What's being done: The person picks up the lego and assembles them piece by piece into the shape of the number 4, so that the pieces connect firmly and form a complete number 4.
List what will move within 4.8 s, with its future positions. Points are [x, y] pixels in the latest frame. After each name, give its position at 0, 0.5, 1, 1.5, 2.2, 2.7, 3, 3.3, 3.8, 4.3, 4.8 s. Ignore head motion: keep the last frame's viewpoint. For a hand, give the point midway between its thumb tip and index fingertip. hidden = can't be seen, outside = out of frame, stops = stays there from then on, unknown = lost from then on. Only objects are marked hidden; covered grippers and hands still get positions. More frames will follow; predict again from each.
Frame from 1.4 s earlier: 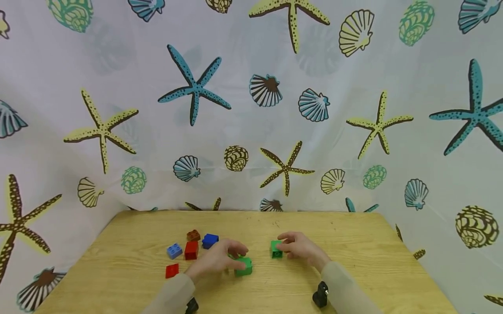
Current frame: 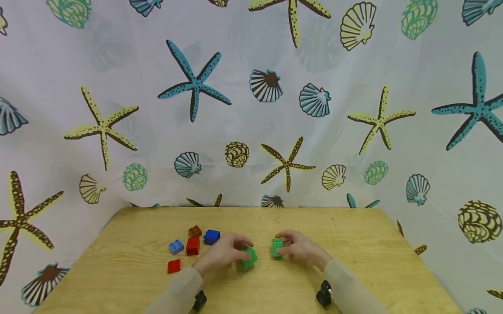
dark green square brick: [277, 249] [274, 252] [273, 253] [273, 253] [272, 253] [270, 253] stops
dark green square brick: [249, 258] [250, 251] [253, 242] [257, 238] [265, 239] [269, 240] stops
left hand: [240, 241] [241, 233] [242, 229] [245, 226] [253, 228] [256, 229] [256, 229] [257, 232] stops
right hand: [260, 234] [258, 240] [256, 240] [257, 240] [257, 238] [255, 240] stops

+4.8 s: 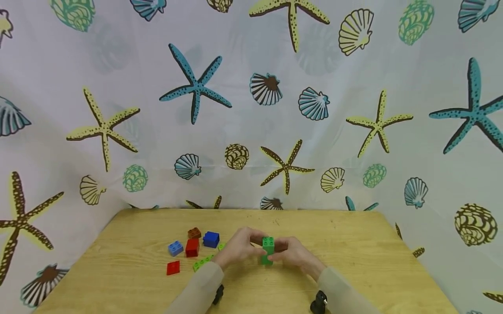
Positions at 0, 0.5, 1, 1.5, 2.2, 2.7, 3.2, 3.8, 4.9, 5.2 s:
long lime green lego plate: [235, 258] [235, 258] [235, 258] [235, 258] [235, 255] [235, 253] [244, 240] [256, 239] [263, 239] [263, 238]
left hand: [255, 238] [256, 237] [243, 236] [232, 237] [227, 245] [227, 243] [235, 231] [246, 232] [255, 230] [255, 229]
right hand: [252, 241] [253, 237] [254, 231] stops

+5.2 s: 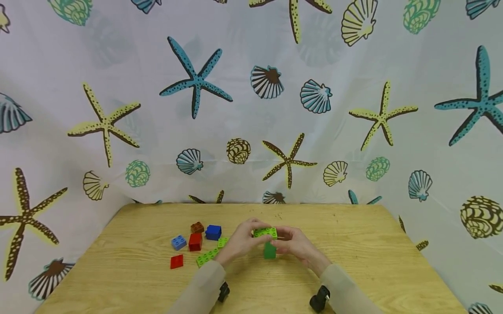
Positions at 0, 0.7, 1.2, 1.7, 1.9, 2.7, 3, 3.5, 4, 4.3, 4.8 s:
left hand: [257, 223] [258, 226] [258, 225] [256, 223] [256, 223] [241, 225] [232, 226] [222, 231] [211, 236] [206, 240] [205, 244]

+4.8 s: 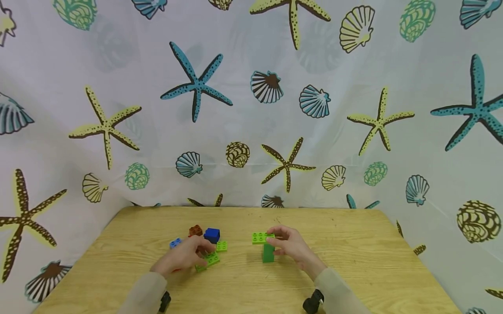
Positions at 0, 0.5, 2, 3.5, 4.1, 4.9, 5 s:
long lime green lego plate: [207, 263] [208, 262] [231, 237] [251, 234] stops
left hand: [203, 247] [203, 252] [223, 230] [242, 226] [247, 226] stops

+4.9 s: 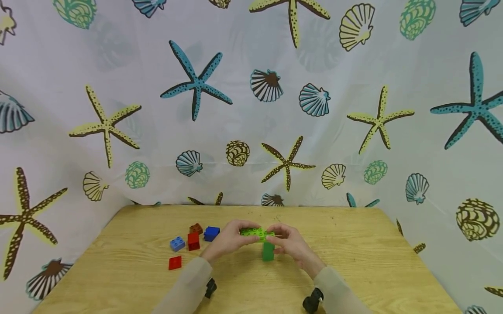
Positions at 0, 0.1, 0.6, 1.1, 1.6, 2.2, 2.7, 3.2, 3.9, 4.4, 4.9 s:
left hand: [248, 225] [248, 225] [248, 225] [247, 225] [244, 220] [229, 217] [216, 224] [201, 236] [182, 248] [175, 252] [174, 254]

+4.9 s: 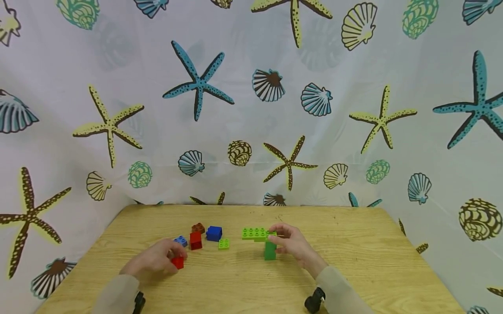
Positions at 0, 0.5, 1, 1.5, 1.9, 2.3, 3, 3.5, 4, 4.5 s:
flat red square lego plate: [178, 262] [186, 255] [201, 248] [212, 243] [222, 240] [228, 238] [237, 238] [244, 240] stops
left hand: [176, 253] [185, 247] [198, 240] [209, 236] [218, 232] [224, 230] [232, 228] [238, 228] [239, 224] [239, 221]

